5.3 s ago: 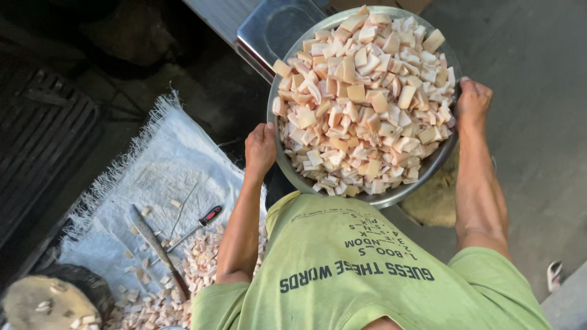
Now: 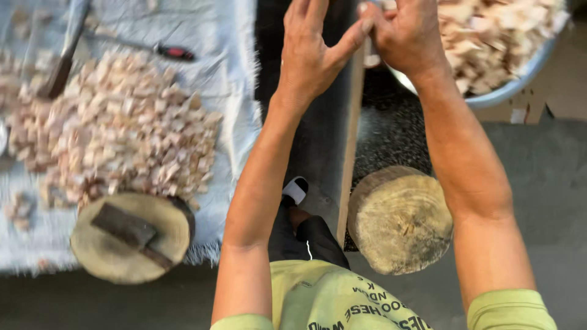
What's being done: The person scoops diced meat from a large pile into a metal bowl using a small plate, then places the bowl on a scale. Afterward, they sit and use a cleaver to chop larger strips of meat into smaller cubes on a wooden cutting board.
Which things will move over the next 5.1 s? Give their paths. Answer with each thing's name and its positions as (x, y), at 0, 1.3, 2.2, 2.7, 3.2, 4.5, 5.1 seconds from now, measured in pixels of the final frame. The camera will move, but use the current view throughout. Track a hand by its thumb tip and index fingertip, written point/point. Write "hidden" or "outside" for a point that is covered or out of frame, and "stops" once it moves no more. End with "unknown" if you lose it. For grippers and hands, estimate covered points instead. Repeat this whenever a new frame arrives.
large double handful of diced meat: hidden (146, 137) (108, 147) (113, 138) (116, 121) (151, 74) (156, 73)
left hand: (364, 24)/outside (142, 139)/(122, 141) (105, 158)/(99, 150) (107, 143)/(104, 135) (113, 132)/(107, 120) (140, 85)/(133, 72) (146, 81)/(143, 70)
right hand: (370, 8)/outside (149, 124)/(146, 112) (118, 142)/(114, 125) (126, 131)/(120, 117) (133, 116)/(123, 97) (165, 70)/(151, 52) (171, 66)/(159, 49)

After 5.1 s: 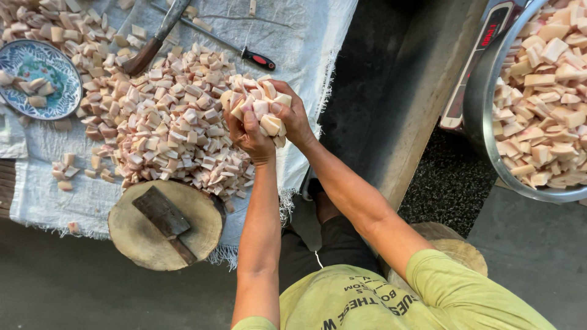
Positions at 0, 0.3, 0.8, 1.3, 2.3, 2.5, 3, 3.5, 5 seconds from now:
large double handful of diced meat: (258, 105) (263, 100) (284, 86) (403, 47) outside hidden hidden hidden hidden
left hand: (248, 111)/(244, 99) (253, 108)/(252, 94) (276, 94)/(276, 80) (391, 60)/(392, 39) outside (578, 104)/(582, 67) (555, 94)/(572, 64) (561, 92)/(576, 78) (376, 100)/(362, 69)
right hand: (277, 106)/(264, 84) (284, 101)/(271, 79) (307, 88)/(294, 64) (434, 67)/(421, 29) outside outside outside outside (391, 107)/(395, 71)

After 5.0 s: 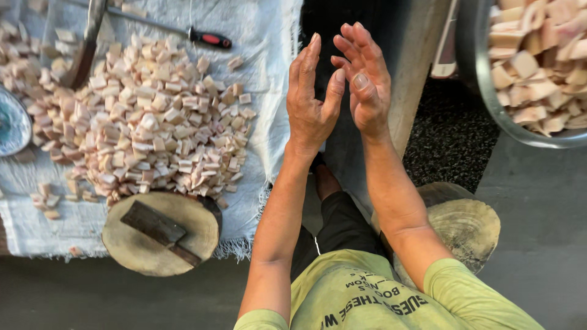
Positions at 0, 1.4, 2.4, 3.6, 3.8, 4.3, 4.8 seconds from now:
small handful of diced meat: hidden hidden outside (230, 65) (161, 109) (151, 139) hidden
left hand: (341, 74)/(316, 39) (373, 84)/(359, 29) outside (235, 112)/(204, 64) (186, 146)/(134, 110) (172, 157)/(133, 135) (216, 132)/(186, 108)
right hand: (358, 82)/(358, 32) (375, 79)/(393, 30) outside (236, 79)/(225, 60) (174, 120)/(152, 105) (155, 143)/(137, 136) (207, 116)/(193, 106)

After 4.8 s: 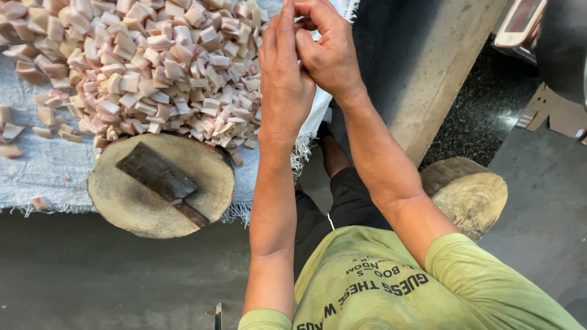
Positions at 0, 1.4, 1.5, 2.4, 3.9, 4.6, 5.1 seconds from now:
large metal bowl of diced meat: (567, 57) (567, 57) (567, 57) (568, 12) (534, 27) (516, 25) (530, 23)
left hand: (301, 52)/(287, 4) (548, 32)/outside (586, 14)/outside outside outside outside outside
right hand: (298, 27)/(288, 7) (582, 34)/outside outside outside outside outside outside

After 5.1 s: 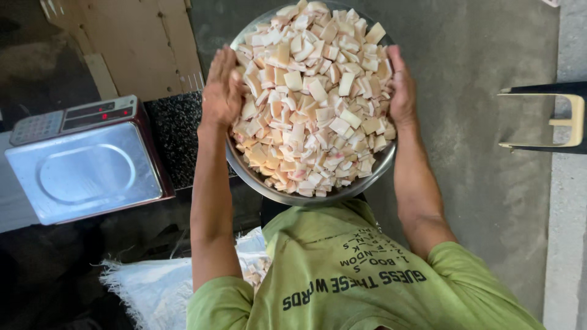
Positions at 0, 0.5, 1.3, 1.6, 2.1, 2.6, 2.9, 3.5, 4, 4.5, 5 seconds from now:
large metal bowl of diced meat: (312, 103) (314, 95) (444, 213) (444, 213) (444, 213) (444, 213) (444, 213) hidden hidden hidden hidden
left hand: (240, 75)/(231, 50) (233, 93)/(211, 66) (481, 317)/(475, 299) outside outside outside outside outside outside outside outside
right hand: (402, 70)/(397, 47) (388, 33)/(372, 26) (553, 324)/(539, 273) outside/(484, 303) outside outside outside outside outside outside outside

